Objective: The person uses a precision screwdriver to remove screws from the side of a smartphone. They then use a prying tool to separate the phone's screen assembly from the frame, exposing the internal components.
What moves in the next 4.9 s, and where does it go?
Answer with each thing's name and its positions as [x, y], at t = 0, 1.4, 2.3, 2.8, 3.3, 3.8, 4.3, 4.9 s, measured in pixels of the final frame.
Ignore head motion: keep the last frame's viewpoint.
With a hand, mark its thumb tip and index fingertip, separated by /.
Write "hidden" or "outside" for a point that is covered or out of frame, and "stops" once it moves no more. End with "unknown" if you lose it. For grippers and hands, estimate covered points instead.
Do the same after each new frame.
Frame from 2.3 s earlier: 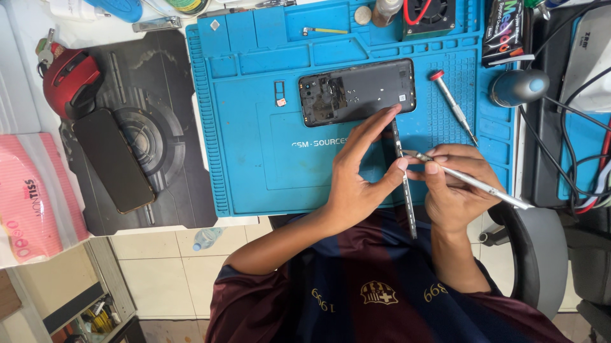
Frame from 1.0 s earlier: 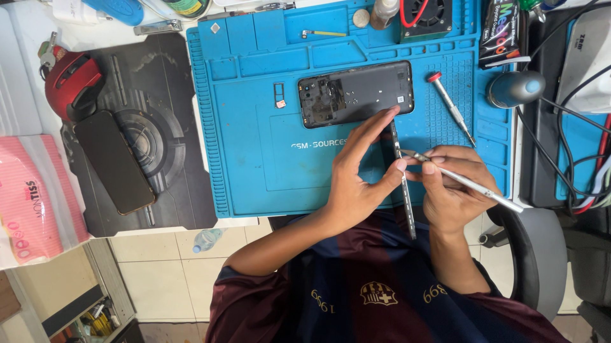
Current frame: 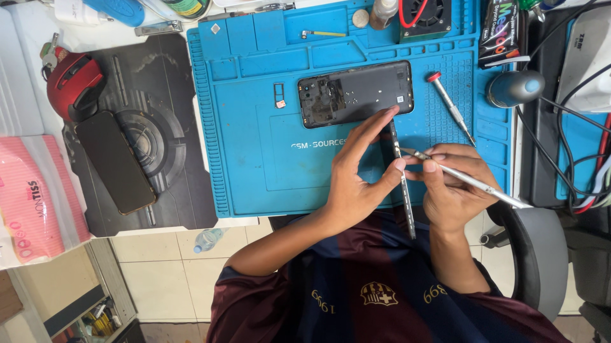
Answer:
left hand: [401, 164]/[388, 116] [394, 141]/[393, 116] stops

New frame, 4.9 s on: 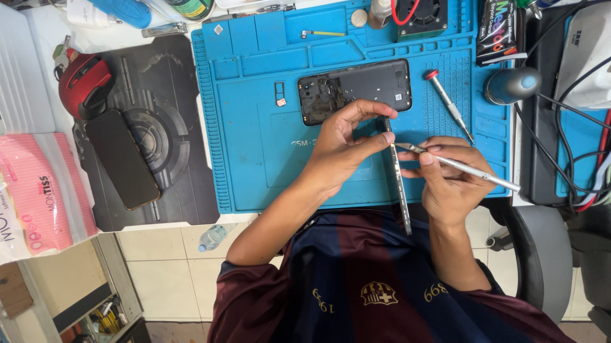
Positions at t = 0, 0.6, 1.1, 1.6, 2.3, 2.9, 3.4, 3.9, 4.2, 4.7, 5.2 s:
left hand: [392, 139]/[391, 115] [392, 139]/[392, 116] [393, 140]/[392, 116] [392, 140]/[393, 116] [394, 142]/[394, 116] [392, 144]/[394, 116] [391, 140]/[395, 115] [392, 140]/[394, 115] [393, 140]/[395, 115] [391, 139]/[395, 114] [399, 153]/[401, 134]

